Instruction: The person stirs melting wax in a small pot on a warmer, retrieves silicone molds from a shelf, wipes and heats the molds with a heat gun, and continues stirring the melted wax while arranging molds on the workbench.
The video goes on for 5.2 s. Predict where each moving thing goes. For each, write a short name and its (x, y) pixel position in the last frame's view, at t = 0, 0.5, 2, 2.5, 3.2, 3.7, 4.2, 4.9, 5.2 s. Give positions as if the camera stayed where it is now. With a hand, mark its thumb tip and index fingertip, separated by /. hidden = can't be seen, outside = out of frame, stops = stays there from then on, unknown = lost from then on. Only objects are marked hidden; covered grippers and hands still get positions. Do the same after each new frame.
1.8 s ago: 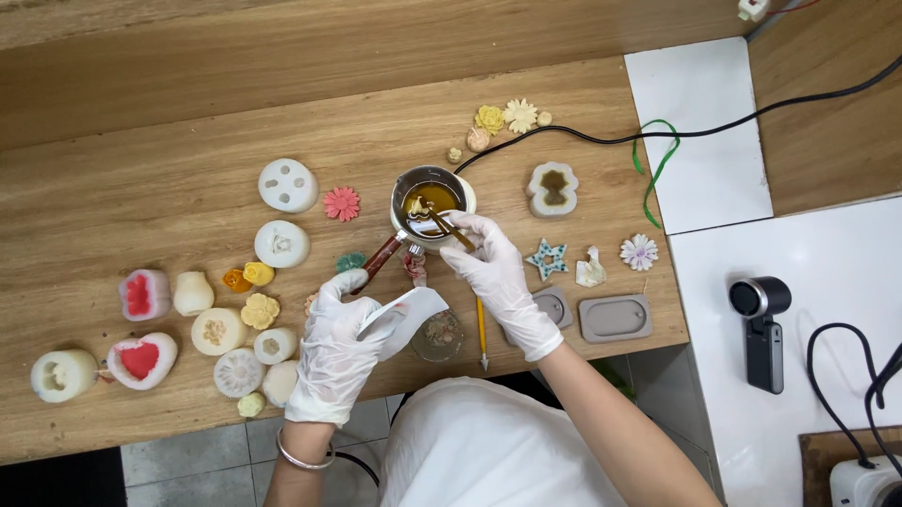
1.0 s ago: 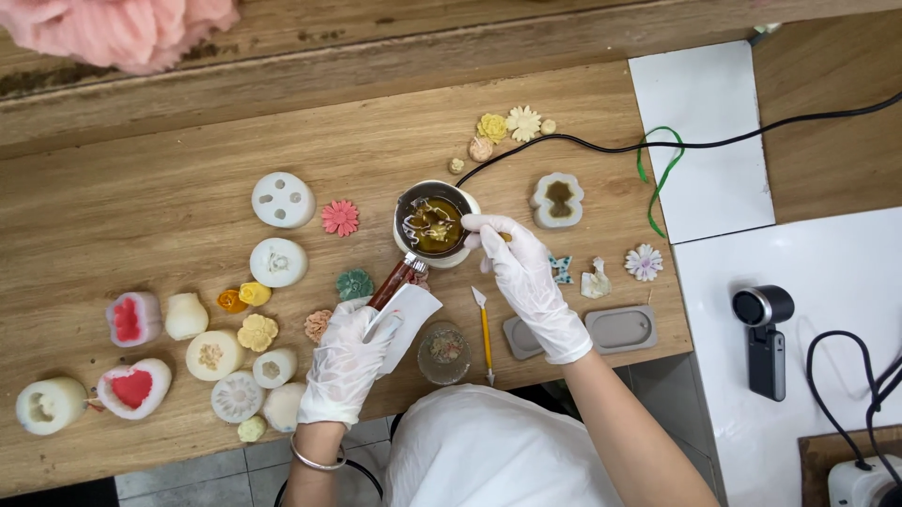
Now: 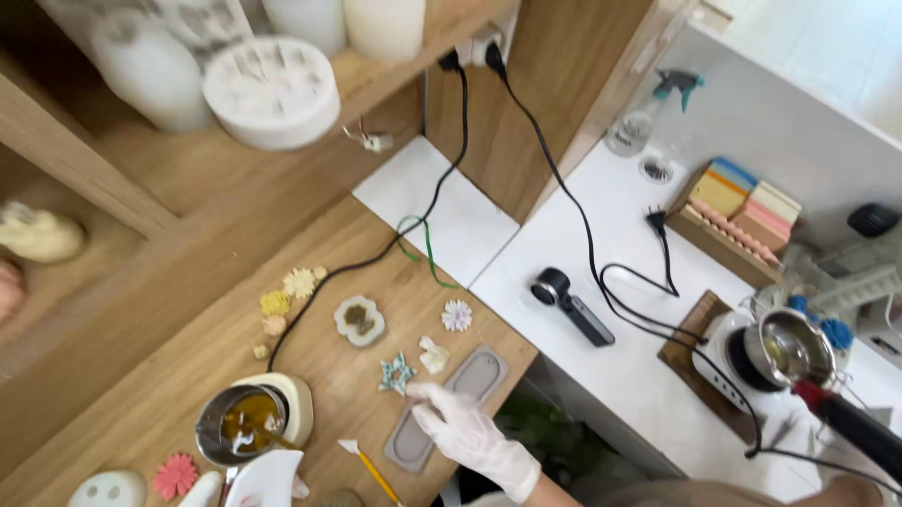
white paper tissue: (291, 463) (370, 341) (395, 128) (393, 126) (392, 122) (387, 123) stops
right hand: (416, 411)/(411, 392) (513, 205)/(497, 191) outside outside outside outside outside outside outside

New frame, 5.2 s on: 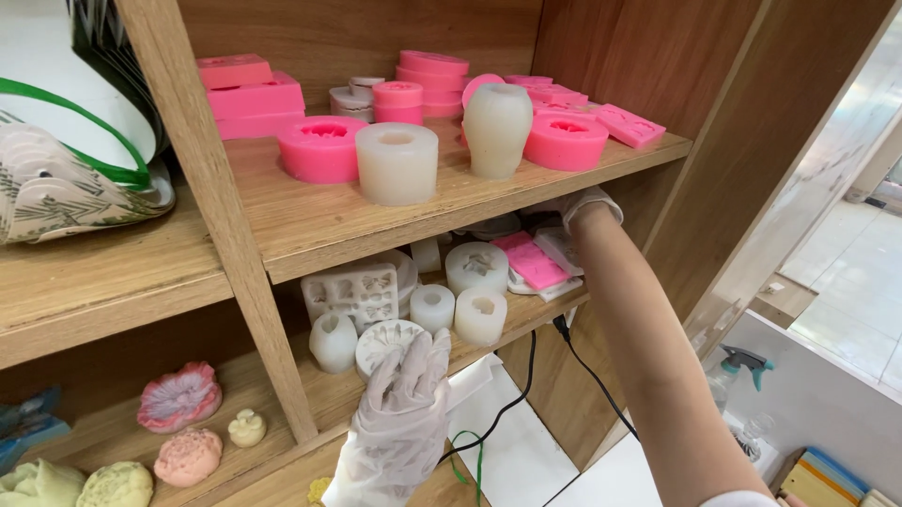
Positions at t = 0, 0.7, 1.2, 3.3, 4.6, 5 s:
white paper tissue: (471, 380) (468, 377) (470, 375) outside outside outside
black heat gun with red nozzle: hidden hidden hidden outside outside (703, 442)
left hand: (436, 404)/(431, 373) (435, 387)/(431, 341) (439, 393)/(433, 370) outside outside outside
right hand: (532, 179)/(543, 143) (530, 173)/(532, 137) (521, 164)/(520, 143) outside outside/(643, 490) outside

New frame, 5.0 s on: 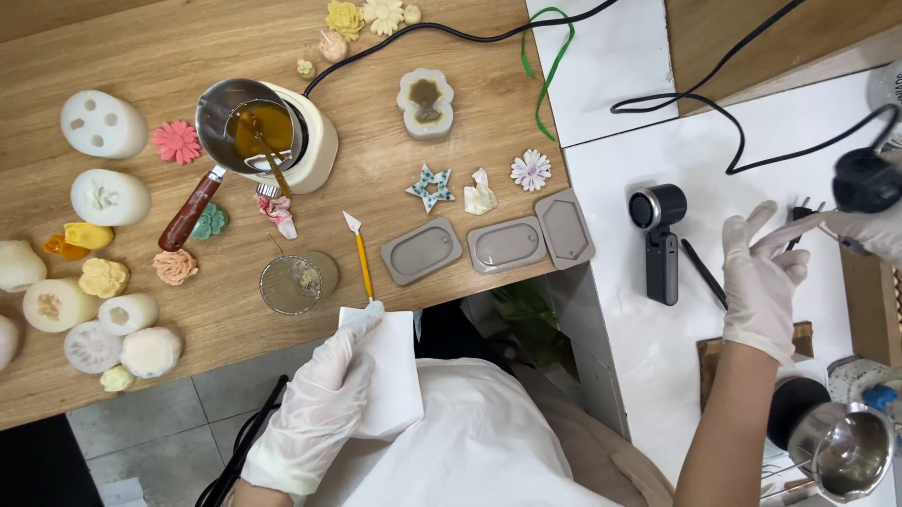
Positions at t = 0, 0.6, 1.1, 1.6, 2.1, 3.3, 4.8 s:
white paper tissue: (383, 370) (369, 378) (355, 385) (360, 385) (363, 378) (366, 376) (372, 378)
black heat gun with red nozzle: (867, 180) (867, 180) (664, 205) (594, 224) (586, 250) (613, 259) (585, 247)
left hand: (364, 364)/(374, 317) (347, 373)/(358, 332) (334, 378)/(346, 333) (336, 380)/(345, 310) (340, 375)/(349, 310) (346, 370)/(359, 322) (354, 370)/(367, 321)
right hand: (793, 256)/(810, 265) (840, 349)/(832, 345) (786, 193)/(725, 156) (614, 216)/(650, 192) (602, 251)/(630, 234) (635, 261)/(663, 244) (605, 252)/(615, 224)

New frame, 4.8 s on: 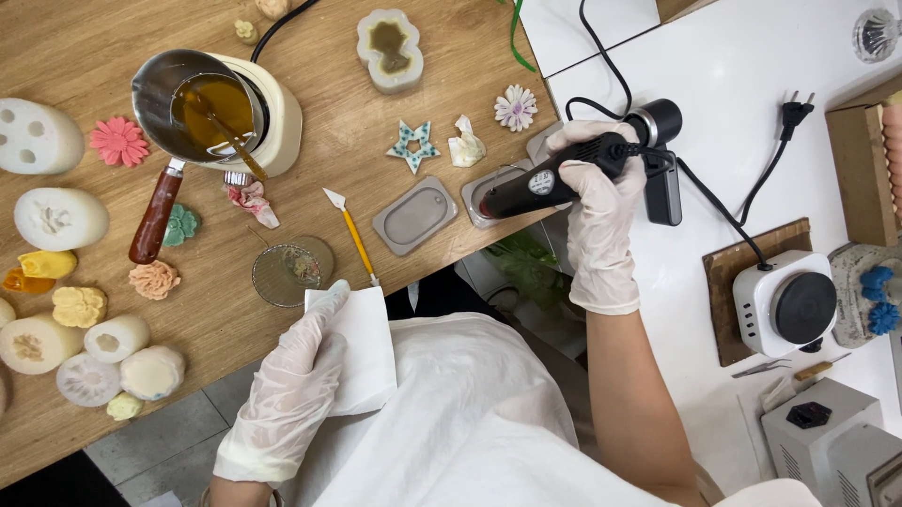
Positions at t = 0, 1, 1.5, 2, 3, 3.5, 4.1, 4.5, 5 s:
white paper tissue: (355, 349) (354, 350) (356, 350) (358, 349) (496, 180) (514, 181) (483, 207) (484, 203) (479, 200)
black heat gun with red nozzle: (554, 179) (604, 165) (606, 167) (539, 172) (672, 178) (699, 209) (677, 156) (685, 200) (685, 200)
left hand: (335, 345)/(339, 293) (332, 347)/(337, 294) (335, 348)/(339, 297) (336, 348)/(340, 296) (472, 200)/(480, 139) (520, 212)/(534, 177) (471, 221)/(498, 204) (472, 209)/(506, 206) (492, 212)/(483, 208)
right hand: (571, 173)/(577, 140) (621, 162)/(626, 125) (625, 163)/(633, 128) (560, 174)/(562, 135) (739, 147)/(739, 112) (695, 170)/(706, 146) (647, 143)/(686, 127) (624, 159)/(678, 128) (617, 168)/(673, 130)

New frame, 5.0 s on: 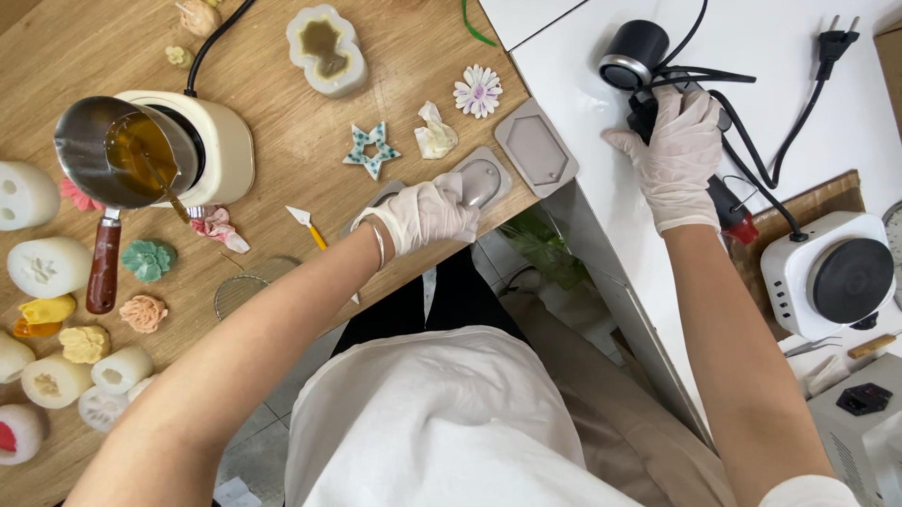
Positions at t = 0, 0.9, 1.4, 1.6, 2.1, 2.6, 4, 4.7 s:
white paper tissue: (454, 201) (450, 185) (474, 281) (523, 262) (468, 172) (465, 169) (497, 65) (497, 65)
black heat gun with red nozzle: (691, 169) (679, 180) (679, 180) (679, 180) (679, 180) (679, 180) (686, 166) (489, 153)
gray silicone mold with oval cavity: (474, 183) (438, 183) (438, 183) (438, 183) (444, 155) (443, 151) (429, 169) (429, 169)
left hand: (469, 214)/(461, 209) (404, 174)/(426, 159) (448, 260)/(464, 245) (448, 278)/(441, 252) (448, 227)/(421, 175) (450, 225)/(416, 168) (371, 260)/(329, 223) (356, 254)/(327, 221)
right hand: (607, 143)/(667, 90) (609, 206)/(665, 163) (492, 274)/(486, 232) (540, 256)/(541, 242) (455, 201)/(450, 180) (459, 192)/(448, 169) (619, 158)/(671, 108) (573, 79)/(530, 60)

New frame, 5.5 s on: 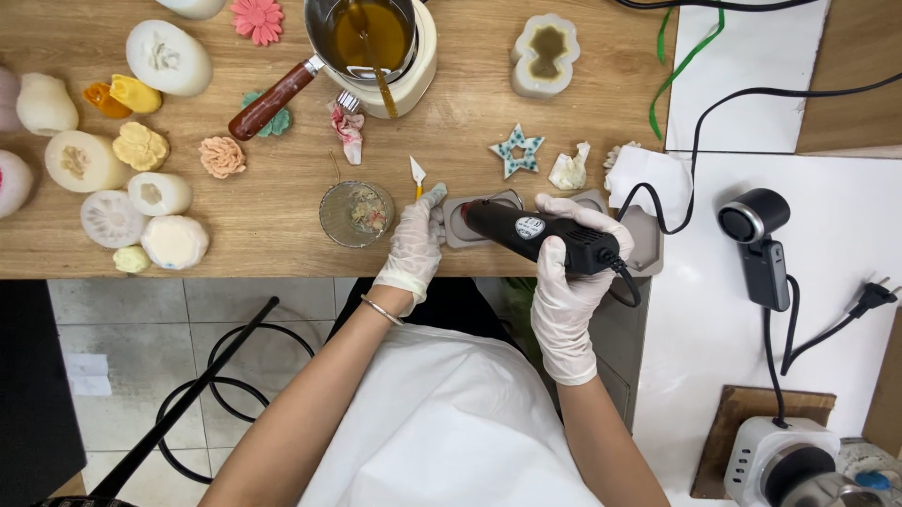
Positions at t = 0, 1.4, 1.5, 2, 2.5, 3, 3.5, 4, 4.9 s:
black heat gun with red nozzle: (538, 235) (563, 233) (573, 230) (545, 234) (566, 243) (543, 208) (585, 175) (516, 176) (598, 205)
left hand: (435, 190)/(447, 199) (441, 256)/(436, 216) (441, 257)/(435, 216) (443, 254)/(435, 229) (442, 252)/(436, 249) (441, 256)/(440, 239) (443, 256)/(440, 217) (443, 261)/(439, 216) (435, 265)/(443, 224)
right hand: (546, 236)/(584, 217) (568, 237)/(610, 219) (582, 233)/(622, 219) (550, 237)/(590, 216) (568, 242)/(609, 222) (554, 188)/(581, 167) (573, 159)/(612, 132) (501, 168)/(536, 138) (590, 192)/(620, 169)

